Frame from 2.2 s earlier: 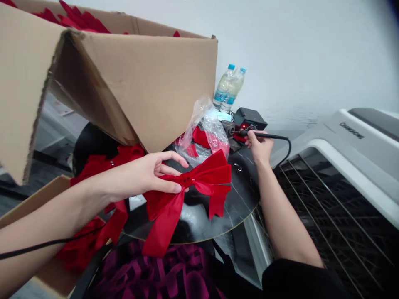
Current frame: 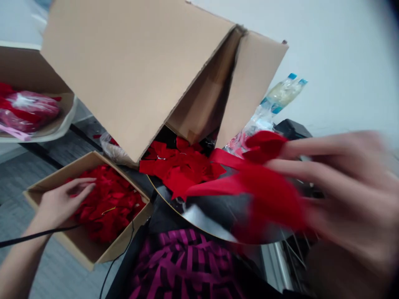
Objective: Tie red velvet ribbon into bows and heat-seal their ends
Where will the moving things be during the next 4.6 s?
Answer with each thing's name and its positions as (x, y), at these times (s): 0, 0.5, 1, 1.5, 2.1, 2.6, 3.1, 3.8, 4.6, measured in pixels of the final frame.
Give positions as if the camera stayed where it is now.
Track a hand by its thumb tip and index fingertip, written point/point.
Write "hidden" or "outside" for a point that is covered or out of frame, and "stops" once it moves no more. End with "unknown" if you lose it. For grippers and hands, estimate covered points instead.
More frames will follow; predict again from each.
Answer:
red velvet bow: (262, 184) (280, 183) (256, 185) (249, 185) (249, 185) (249, 185) (249, 185) (249, 189) (281, 168)
short red velvet strip: hidden hidden hidden (263, 147) (261, 153) (267, 152) (267, 151) (299, 156) (277, 179)
left hand: (99, 185)/(97, 184) (281, 213)/(274, 206) (267, 179)/(260, 181) (262, 164)/(253, 161) (265, 157)/(257, 156) (263, 156)/(263, 148) (262, 153)/(264, 146) (251, 192)/(241, 188) (274, 177)/(258, 157)
right hand: (241, 178)/(230, 163) (285, 198)/(284, 189) (245, 156)/(242, 148) (263, 153)/(265, 149) (266, 159)/(264, 147) (271, 159)/(277, 155) (270, 155)/(269, 142) (303, 157)/(302, 158) (285, 185)/(285, 186)

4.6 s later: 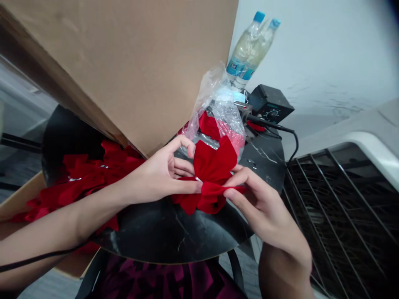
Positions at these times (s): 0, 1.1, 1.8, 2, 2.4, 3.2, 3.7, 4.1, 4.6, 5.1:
red velvet bow: (207, 179) (203, 160) (201, 164) (203, 164) (202, 164) (203, 164) (203, 165) (206, 165) (206, 165) (201, 166)
short red velvet strip: (213, 189) (202, 166) (204, 164) (203, 164) (201, 162) (203, 162) (202, 162) (207, 166) (204, 167) hidden
left hand: (207, 188)/(190, 159) (204, 172)/(196, 160) (202, 167)/(194, 162) (200, 164)/(195, 162) (199, 163)/(197, 156) (199, 164)/(195, 156) (198, 162)/(194, 152) (201, 171)/(195, 162) (201, 173)/(199, 159) unknown
right hand: (227, 194)/(226, 195) (207, 175)/(206, 175) (208, 171)/(210, 172) (207, 170)/(211, 174) (205, 169)/(209, 175) (207, 167)/(211, 172) (207, 167)/(211, 173) (213, 168)/(218, 172) (207, 170)/(214, 171) unknown

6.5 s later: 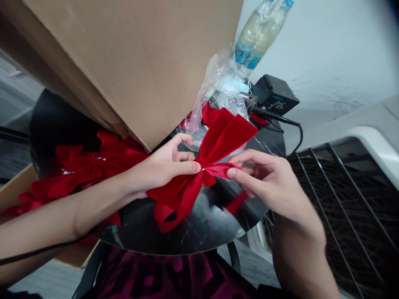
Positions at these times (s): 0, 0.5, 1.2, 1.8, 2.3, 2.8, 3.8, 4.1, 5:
red velvet bow: (202, 169) (201, 170) (195, 182) (202, 182) (200, 182) (197, 186) (196, 186) (205, 170) (201, 152)
short red velvet strip: hidden hidden hidden hidden hidden hidden hidden (206, 165) (197, 148)
left hand: (204, 166)/(191, 147) (206, 166)/(193, 151) (205, 178)/(194, 157) (211, 184)/(203, 158) (210, 175)/(204, 158) (205, 180)/(201, 156) (208, 183)/(206, 158) (206, 174)/(207, 151) (201, 156)/(194, 130)
right hand: (226, 164)/(227, 164) (216, 183)/(208, 176) (213, 184)/(201, 180) (217, 185)/(205, 180) (217, 185)/(207, 181) (209, 182)/(204, 179) (210, 175)/(205, 175) (221, 175)/(222, 170) (201, 167)/(197, 168)

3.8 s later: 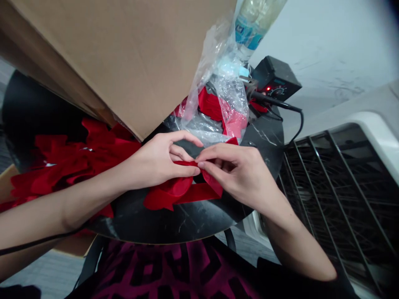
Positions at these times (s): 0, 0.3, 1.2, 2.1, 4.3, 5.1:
red velvet bow: (192, 176) (202, 160) (197, 140) (205, 148) (195, 159) (192, 160)
short red velvet strip: hidden (203, 154) (193, 136) (201, 149) (195, 156) (192, 157)
black soldering iron: (267, 99) (267, 99) (267, 99) (267, 99) (263, 179) (252, 176)
left hand: (205, 173)/(203, 148) (203, 164)/(203, 139) (197, 144)/(190, 115) (204, 155)/(192, 145) (194, 158)/(202, 154) (192, 158)/(203, 154)
right hand: (207, 164)/(201, 165) (218, 165)/(219, 159) (197, 156)/(193, 158) (258, 135)/(259, 146) (232, 169)/(239, 170) (221, 168)/(225, 164)

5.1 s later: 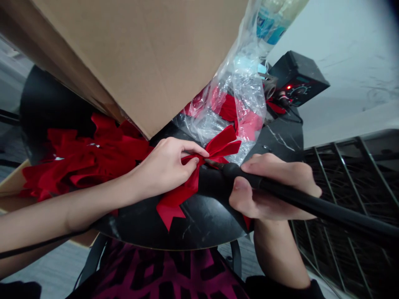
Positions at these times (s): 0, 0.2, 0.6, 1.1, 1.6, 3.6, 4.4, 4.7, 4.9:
red velvet bow: (201, 162) (200, 162) (199, 161) (199, 162) (199, 163) (204, 157) (209, 158) (209, 161) (211, 163)
short red velvet strip: (201, 159) (200, 158) (200, 159) (200, 159) (199, 160) (202, 156) (209, 155) (211, 157) (215, 159)
black soldering iron: (271, 186) (268, 186) (265, 186) (270, 197) (263, 194) (379, 133) (287, 93) (288, 97) (288, 97)
left hand: (200, 160)/(212, 156) (199, 159)/(212, 155) (199, 160)/(212, 155) (198, 160)/(212, 155) (198, 160)/(211, 156) (202, 157)/(203, 153) (207, 151)/(205, 145) (209, 153)/(208, 146) (211, 153)/(212, 147)
right hand: (235, 174)/(240, 170) (233, 174)/(240, 171) (227, 173)/(234, 170) (240, 180)/(245, 185) (225, 179)/(234, 180) (382, 123)/(396, 139) (273, 94)/(278, 90) (277, 104)/(275, 111) (257, 152)/(264, 130)

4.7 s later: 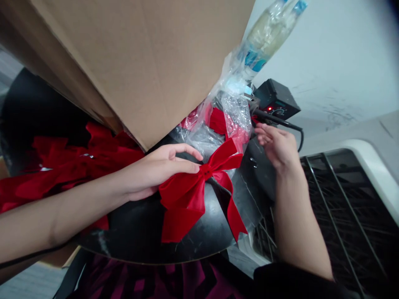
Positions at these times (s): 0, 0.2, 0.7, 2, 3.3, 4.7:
red velvet bow: (204, 174) (206, 177) (203, 194) (240, 224) outside (90, 259)
short red velvet strip: (205, 171) (209, 173) (214, 175) (237, 228) outside (74, 270)
left hand: (204, 167)/(203, 160) (205, 168)/(207, 162) (205, 156)/(216, 156) (242, 258)/(251, 208) outside (52, 282)/(80, 245)
right hand: (261, 124)/(259, 129) (245, 167)/(250, 148) (214, 186)/(212, 169) (237, 232)/(248, 228) outside (185, 270)/(164, 250)

